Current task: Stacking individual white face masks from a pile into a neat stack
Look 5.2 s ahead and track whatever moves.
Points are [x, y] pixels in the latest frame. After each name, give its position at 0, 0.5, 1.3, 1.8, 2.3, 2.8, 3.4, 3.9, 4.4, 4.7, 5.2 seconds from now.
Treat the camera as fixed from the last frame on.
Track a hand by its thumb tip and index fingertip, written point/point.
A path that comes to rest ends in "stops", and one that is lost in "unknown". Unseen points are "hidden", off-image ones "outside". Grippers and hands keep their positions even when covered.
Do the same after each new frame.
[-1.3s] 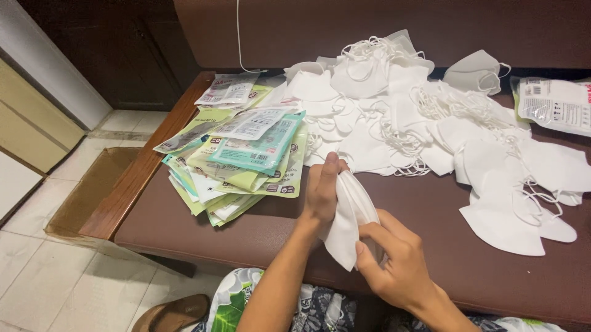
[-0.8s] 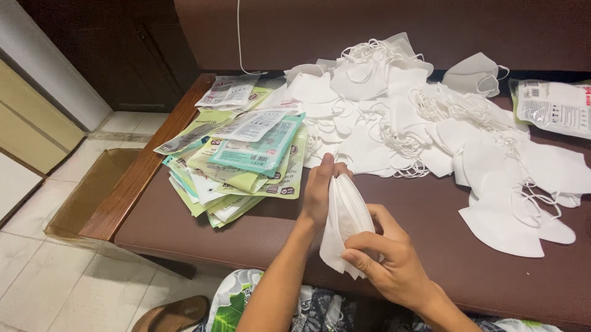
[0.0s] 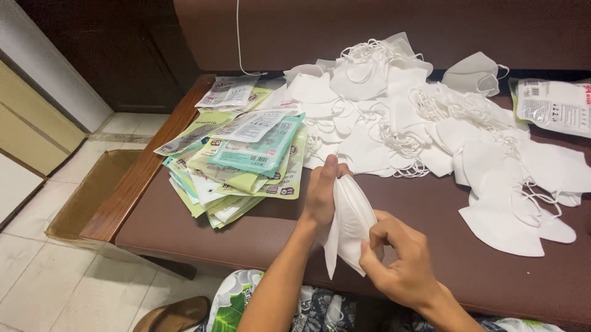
stack of white face masks: [350, 221] [353, 205] [382, 214] [378, 187] [378, 222] [387, 212] [459, 195] [459, 193] [420, 197] [416, 194] [428, 195]
clear plastic 9A mask pouch: [254, 124] [254, 124] [254, 124] [254, 124] [254, 124] [254, 124] [272, 118] [367, 202] [352, 198] [348, 196] [347, 195]
left hand: [331, 157]/[345, 192] [333, 162]/[333, 188] [388, 204]/[373, 183] [371, 180]/[353, 179] [372, 220]/[374, 205] [375, 212]/[375, 199] [259, 136]/[266, 134] [332, 219]/[350, 201] [401, 240]/[386, 210] [390, 234]/[382, 210] [387, 231]/[383, 219]
right hand: [365, 244]/[375, 247] [362, 229]/[364, 216] [391, 217]/[389, 195] [380, 197]/[377, 195] [373, 226]/[373, 211] [390, 217]/[383, 207] [465, 194]/[463, 177] [467, 194]/[462, 175] [430, 194]/[423, 184] [421, 190]/[416, 187] [430, 189]/[424, 187]

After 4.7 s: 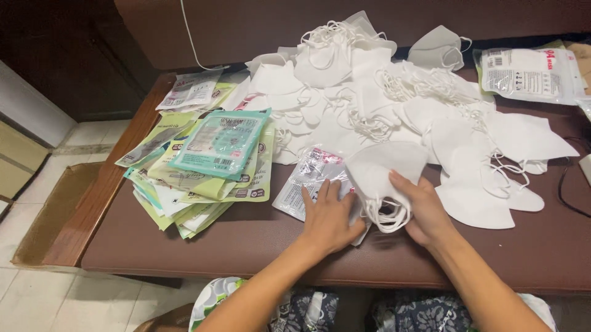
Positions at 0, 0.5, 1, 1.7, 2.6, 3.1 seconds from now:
stack of white face masks: [385, 177] [396, 177] [389, 191] [365, 195] [385, 188] [377, 196]
clear plastic 9A mask pouch: [316, 187] [316, 186] [315, 161] [325, 160] [321, 148] [323, 143]
left hand: [363, 221]/[354, 196] [360, 217]/[356, 205] [337, 190]/[333, 189] [342, 202]/[338, 197] [343, 186]/[342, 184] [344, 190]/[342, 194]
right hand: [389, 172]/[385, 170] [396, 171]/[393, 169] [391, 184]/[399, 182] [369, 190]/[367, 188] [387, 185]/[402, 185] [366, 195]/[370, 193]

